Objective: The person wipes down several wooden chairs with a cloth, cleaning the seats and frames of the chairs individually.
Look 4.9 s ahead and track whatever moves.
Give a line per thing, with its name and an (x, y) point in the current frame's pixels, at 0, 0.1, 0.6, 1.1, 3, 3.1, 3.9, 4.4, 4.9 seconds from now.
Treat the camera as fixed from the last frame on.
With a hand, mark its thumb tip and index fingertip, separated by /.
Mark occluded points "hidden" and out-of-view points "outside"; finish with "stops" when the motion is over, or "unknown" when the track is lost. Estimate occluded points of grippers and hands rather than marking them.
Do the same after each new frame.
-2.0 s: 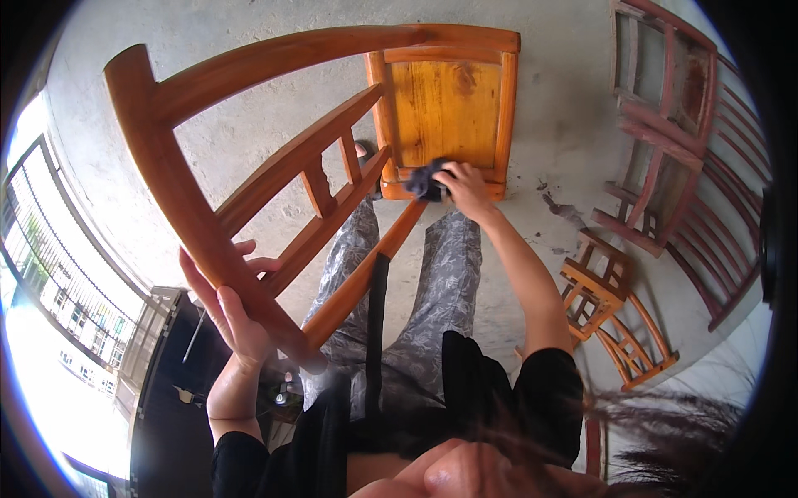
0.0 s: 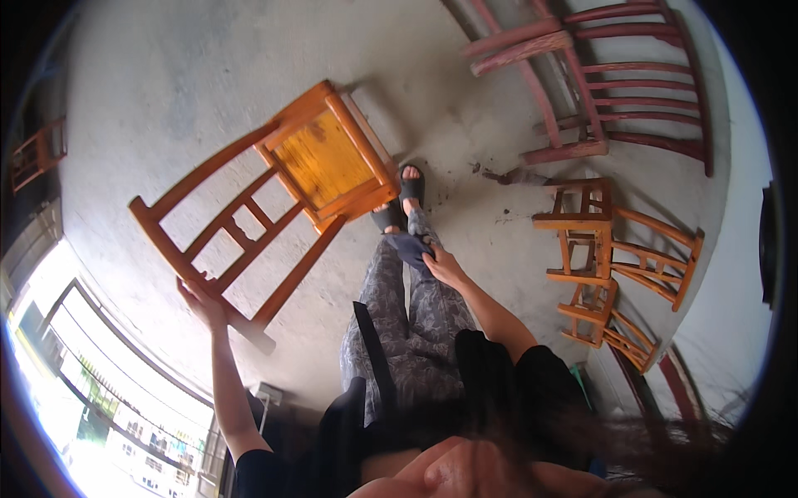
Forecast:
orange wooden chair: (289, 193) (291, 187) (291, 181) (298, 122) stops
dark cleaning cloth: (410, 249) (430, 246) (479, 223) (530, 204) (509, 167) (508, 164) (521, 156) (506, 160) (514, 167)
dark red wooden chair: (524, 15) (524, 15) (524, 15) (524, 15) (524, 15) (524, 15) (524, 15) outside outside
left hand: (189, 280)/(180, 273) (189, 273)/(177, 267) (239, 303)/(207, 305) (337, 209)/(324, 206) (335, 96)/(316, 82) (332, 95)/(313, 82) outside outside outside
right hand: (426, 256)/(428, 251) (440, 254)/(442, 245) (487, 247)/(483, 227) (535, 230)/(531, 206) (515, 185)/(519, 174) (518, 179)/(522, 167) (531, 179)/(539, 157) (512, 187)/(519, 168) (522, 185)/(531, 164)

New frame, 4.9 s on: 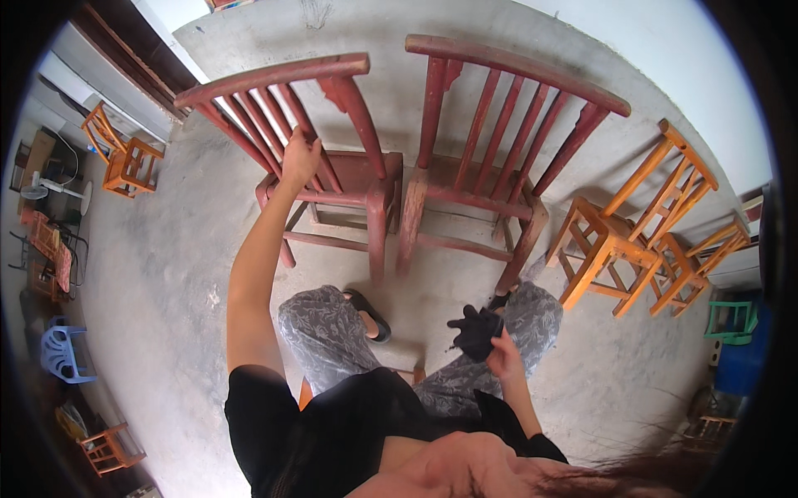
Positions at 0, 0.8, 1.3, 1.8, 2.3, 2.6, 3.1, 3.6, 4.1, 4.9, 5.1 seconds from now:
dark cleaning cloth: (476, 332) (445, 330) (336, 341) (243, 318) (191, 237) (192, 323) (225, 263) (296, 280) (295, 324) (273, 258) (172, 226)
dark red wooden chair: (324, 177) (263, 259) (245, 282) (235, 268) (212, 307) (222, 270) (233, 276) (248, 266) (257, 266) (234, 264) (243, 258)
left hand: (317, 140)/(302, 130) (240, 289)/(237, 275) (262, 297)/(261, 287) (277, 280)/(276, 265) (201, 314)/(198, 288) (174, 363)/(192, 327) (228, 348)/(178, 327) (206, 334)/(173, 301) (189, 326)/(165, 305) (203, 331)/(167, 302) (205, 330)/(169, 299)
right hand: (495, 341)/(489, 310) (471, 333)/(461, 307) (373, 359)/(339, 328) (215, 293)/(189, 275) (163, 216)/(153, 199) (213, 348)/(181, 325) (210, 259)/(203, 251) (275, 291)/(266, 275) (288, 334)/(276, 317) (265, 291)/(242, 263) (168, 254)/(143, 227)

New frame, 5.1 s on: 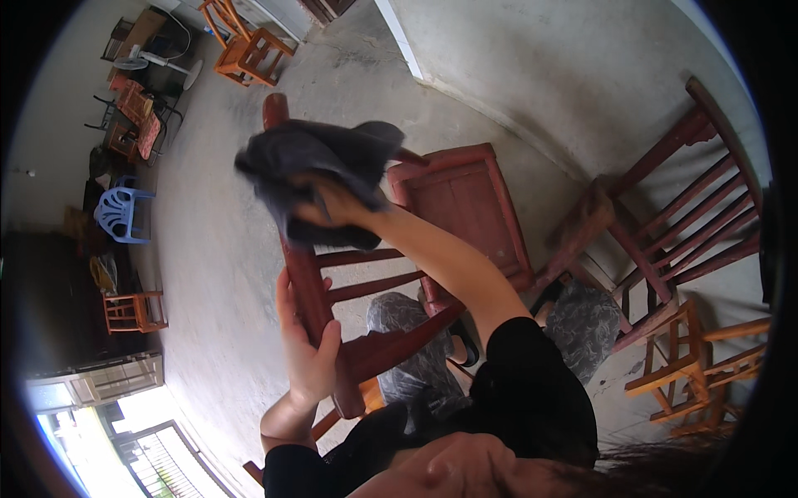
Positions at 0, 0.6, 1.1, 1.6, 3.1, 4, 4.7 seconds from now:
dark cleaning cloth: (318, 172) (420, 170) (435, 207) (419, 188) (467, 178) (489, 266) (431, 278)
dark red wooden chair: (399, 237) (398, 222) (415, 225) (416, 221) (420, 222) (403, 226) (424, 237)
left hand: (326, 326)/(285, 270) (304, 324)/(273, 261) (317, 320)/(284, 252) (309, 318)/(275, 253) (305, 318)/(270, 254) (295, 319)/(265, 258) (306, 315)/(275, 250)
right hand: (298, 206)/(269, 163) (427, 175)/(426, 156) (419, 218)/(413, 196) (417, 195)/(418, 182) (457, 202)/(464, 183) (488, 274)/(497, 249) (423, 293)/(421, 298)

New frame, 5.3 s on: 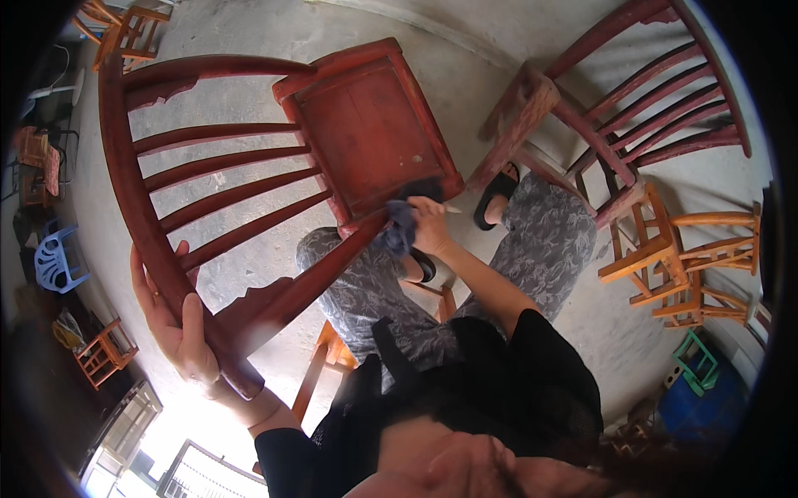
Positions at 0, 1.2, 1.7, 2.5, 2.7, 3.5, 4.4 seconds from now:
dark cleaning cloth: (404, 219) (423, 191) (328, 124) (348, 167) (355, 171) (322, 113) (428, 146)
dark red wooden chair: (312, 159) (288, 147) (270, 181) (268, 191) (269, 192) (281, 162) (290, 170)
left hand: (191, 306)/(135, 249) (203, 309)/(142, 243) (205, 304)/(146, 234) (205, 292)/(143, 239) (209, 289)/(147, 235) (207, 307)/(143, 242) (198, 297)/(143, 240)
right hand: (402, 223)/(402, 206) (397, 179)/(407, 175) (323, 128)/(322, 126) (339, 199)/(330, 173) (347, 197)/(333, 183) (307, 132)/(304, 117) (415, 167)/(414, 146)

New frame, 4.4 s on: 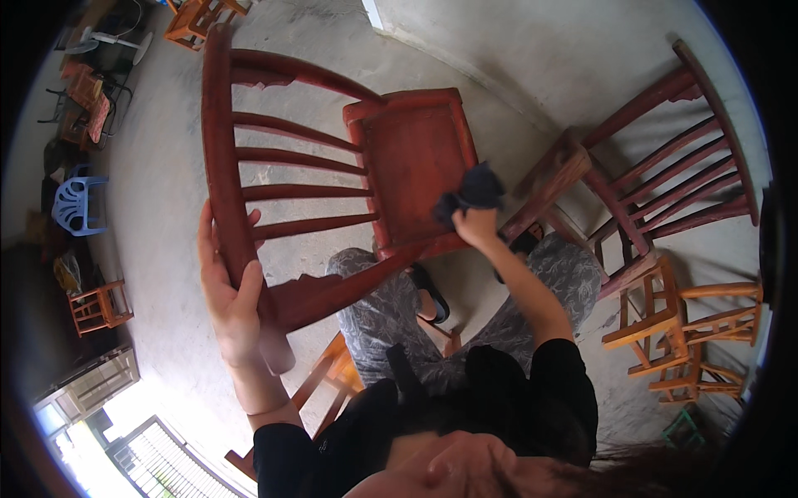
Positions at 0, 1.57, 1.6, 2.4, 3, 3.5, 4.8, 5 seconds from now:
dark cleaning cloth: (471, 195) (409, 238) (398, 236) (547, 287) (558, 309) (558, 311) (542, 226) (505, 111)
dark red wooden chair: (368, 183) (377, 177) (376, 177) (402, 159) (426, 56) (437, 49) (452, 42) (452, 42)
left hand: (255, 267)/(217, 201) (266, 261)/(226, 196) (267, 260)/(227, 195) (360, 42)/(361, 44) outside outside (479, 215)/(472, 194) (499, 230)/(496, 215)
right hand: (457, 212)/(460, 193) (412, 241)/(407, 237) (409, 244)/(403, 237) (578, 287)/(565, 268) (582, 307)/(571, 284) (583, 316)/(572, 293) (584, 204)/(558, 185) (510, 83)/(504, 77)

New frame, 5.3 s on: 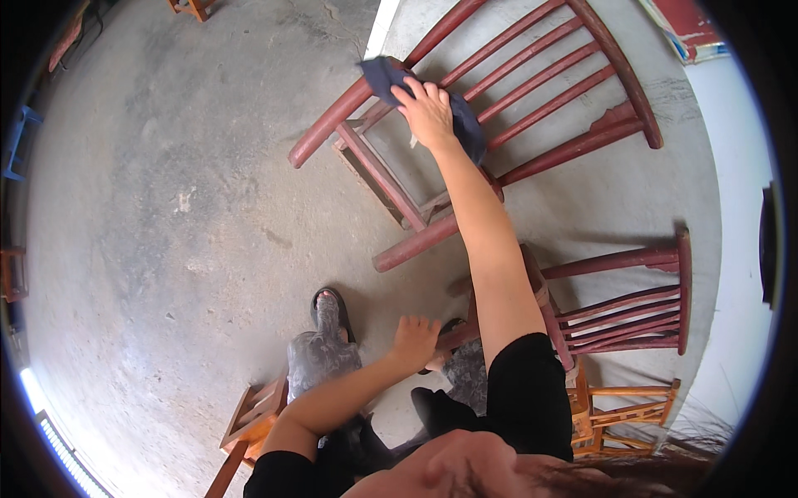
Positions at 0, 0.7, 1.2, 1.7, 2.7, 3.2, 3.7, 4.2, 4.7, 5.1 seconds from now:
dark cleaning cloth: (421, 105) (561, 37) (424, 94) (347, 114) (430, 202) (420, 216) (340, 68) (323, 129) (338, 121) (445, 202)
left hand: (429, 353)/(432, 327) (430, 350)/(431, 327) (429, 348)/(427, 327) (425, 349)/(421, 328) (423, 353)/(419, 343) (427, 359)/(425, 355) (432, 355)/(430, 349) (429, 354)/(425, 346) (422, 350)/(420, 343) (423, 346)/(416, 332)
right hand: (405, 108)/(399, 93) (580, 45)/(578, 33) (439, 84)/(440, 74) (361, 128)/(360, 120) (391, 224)/(395, 221) (382, 229)/(381, 227) (344, 98)/(336, 89) (331, 113)/(326, 107) (337, 126)/(331, 122) (461, 199)/(452, 186)

